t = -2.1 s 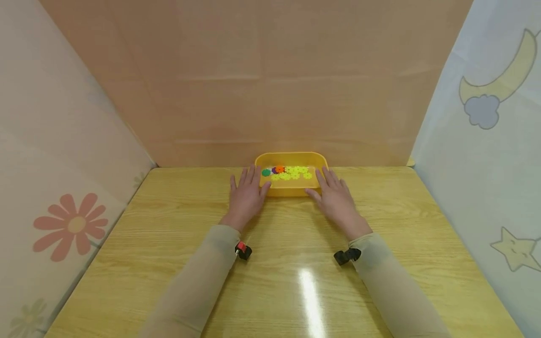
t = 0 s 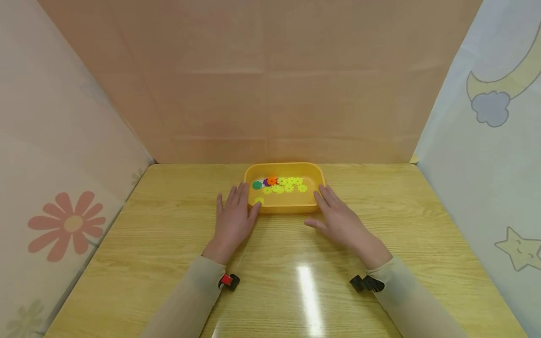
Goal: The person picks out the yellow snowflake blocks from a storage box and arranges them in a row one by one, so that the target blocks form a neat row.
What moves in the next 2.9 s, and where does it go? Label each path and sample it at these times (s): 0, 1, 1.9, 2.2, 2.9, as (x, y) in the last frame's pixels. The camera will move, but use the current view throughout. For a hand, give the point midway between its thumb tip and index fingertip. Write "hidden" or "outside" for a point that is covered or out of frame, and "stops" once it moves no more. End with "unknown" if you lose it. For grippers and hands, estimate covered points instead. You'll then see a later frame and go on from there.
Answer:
yellow plastic storage box: (284, 188) (280, 199) stops
right hand: (316, 208) (313, 224) (312, 207) (306, 199) (302, 199)

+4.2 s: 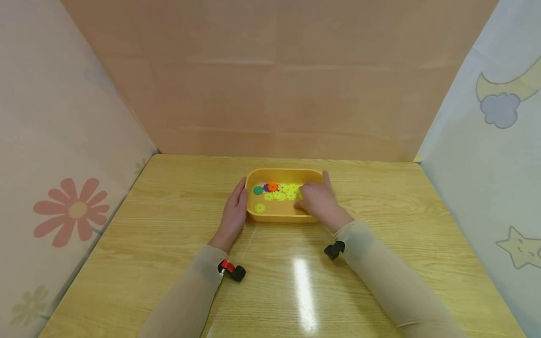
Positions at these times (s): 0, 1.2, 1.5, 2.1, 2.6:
right hand: (303, 206) (294, 195) (295, 195) (289, 196) (289, 196)

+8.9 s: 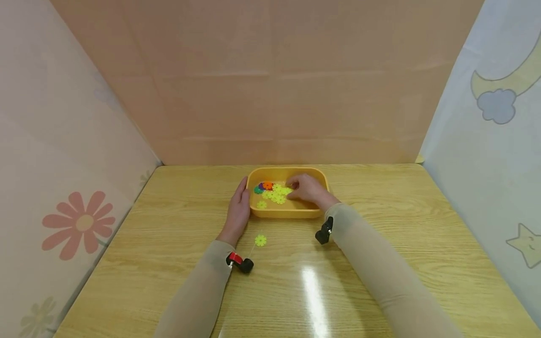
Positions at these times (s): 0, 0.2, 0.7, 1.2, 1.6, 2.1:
yellow snowflake block: (287, 192) (288, 192) (288, 191) (288, 189) (288, 185) (285, 179)
right hand: (290, 192) (291, 193) (292, 193) (292, 192) (292, 187) (289, 181)

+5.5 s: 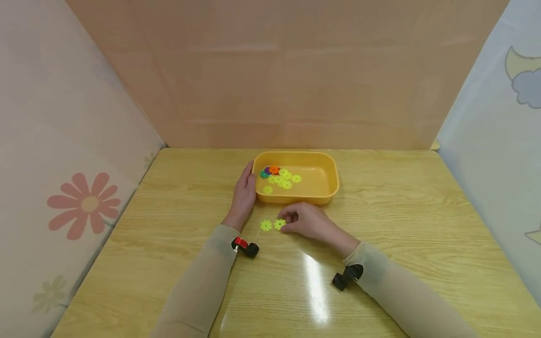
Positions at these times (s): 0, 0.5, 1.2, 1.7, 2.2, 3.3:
right hand: (282, 227) (280, 228) (282, 228) (285, 226) (295, 204) (297, 170)

